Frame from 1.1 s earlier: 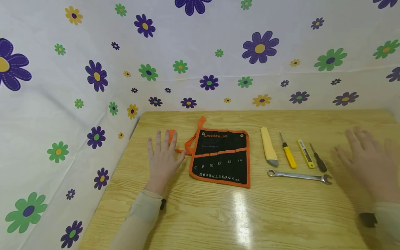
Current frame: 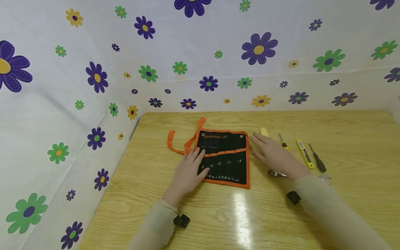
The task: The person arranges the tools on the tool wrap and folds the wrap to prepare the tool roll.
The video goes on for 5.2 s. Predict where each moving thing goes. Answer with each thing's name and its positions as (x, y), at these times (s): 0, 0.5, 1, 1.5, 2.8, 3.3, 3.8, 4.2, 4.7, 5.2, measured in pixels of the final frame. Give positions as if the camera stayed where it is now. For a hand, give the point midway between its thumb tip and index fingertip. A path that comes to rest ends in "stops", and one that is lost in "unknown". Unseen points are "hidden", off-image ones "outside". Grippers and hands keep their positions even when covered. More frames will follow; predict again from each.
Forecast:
left hand: (208, 158) (216, 164) (216, 164) unknown
right hand: (250, 144) (239, 147) (239, 150) (240, 155) (237, 176) (232, 183) stops

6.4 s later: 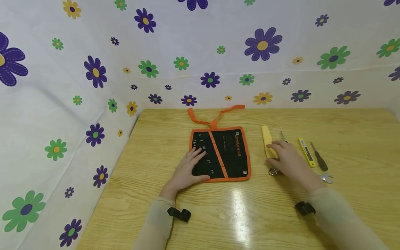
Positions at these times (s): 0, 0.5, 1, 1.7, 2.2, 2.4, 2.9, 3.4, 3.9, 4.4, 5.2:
pale yellow utility knife: (269, 144) (269, 145) (269, 142) (270, 144) (256, 158) (255, 161) (251, 165) (247, 168) (240, 170) (234, 169) (229, 172)
right hand: (265, 152) (266, 153) (271, 149) (283, 142) (273, 150) (270, 152) (265, 155) (261, 159) (254, 166) (249, 166) (240, 171)

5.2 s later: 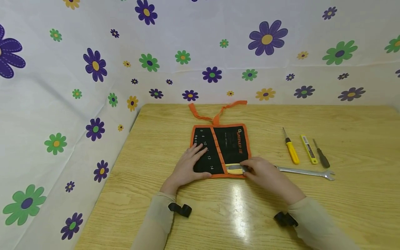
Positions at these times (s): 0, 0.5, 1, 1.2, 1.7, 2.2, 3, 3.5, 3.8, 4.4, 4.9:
silver combination wrench: (303, 172) (303, 172) (303, 172) (303, 172) (303, 172) (303, 172) (303, 174) (299, 163) (294, 157) (258, 155) (251, 154)
right hand: (241, 168) (239, 169) (262, 165) (282, 166) (320, 173) (323, 174) (324, 175) (319, 159) (309, 153) (274, 148) (267, 147)

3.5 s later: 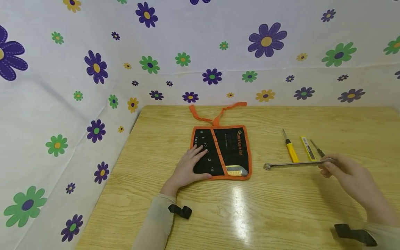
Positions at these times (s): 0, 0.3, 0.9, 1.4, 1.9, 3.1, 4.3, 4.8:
silver combination wrench: (299, 164) (294, 158) (258, 156) (251, 156) (242, 156) (227, 158) stops
right hand: (319, 160) (309, 154) (274, 150) (267, 148) (259, 151) (245, 154) (235, 156) (237, 157)

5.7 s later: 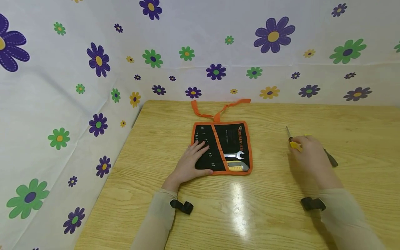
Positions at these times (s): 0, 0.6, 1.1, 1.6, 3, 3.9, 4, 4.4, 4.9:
yellow-handled screwdriver: (294, 145) (292, 146) (284, 139) (253, 146) (229, 148) (224, 148) stops
right hand: (289, 144) (291, 149) (287, 143) (258, 146) (232, 148) (226, 148) (225, 148) (232, 147) (238, 146)

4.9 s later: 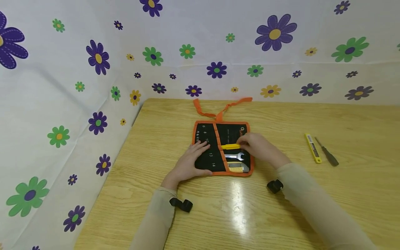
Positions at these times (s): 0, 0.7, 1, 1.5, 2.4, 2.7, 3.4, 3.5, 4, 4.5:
slim yellow blade case: (313, 148) (313, 148) (313, 148) (313, 148) (313, 146) (311, 146) (297, 142) (295, 143) (279, 139) (257, 135)
right hand: (238, 145) (234, 147) (249, 146) (294, 144) (310, 151) (311, 150) (301, 143) (298, 142) (279, 136) (258, 134)

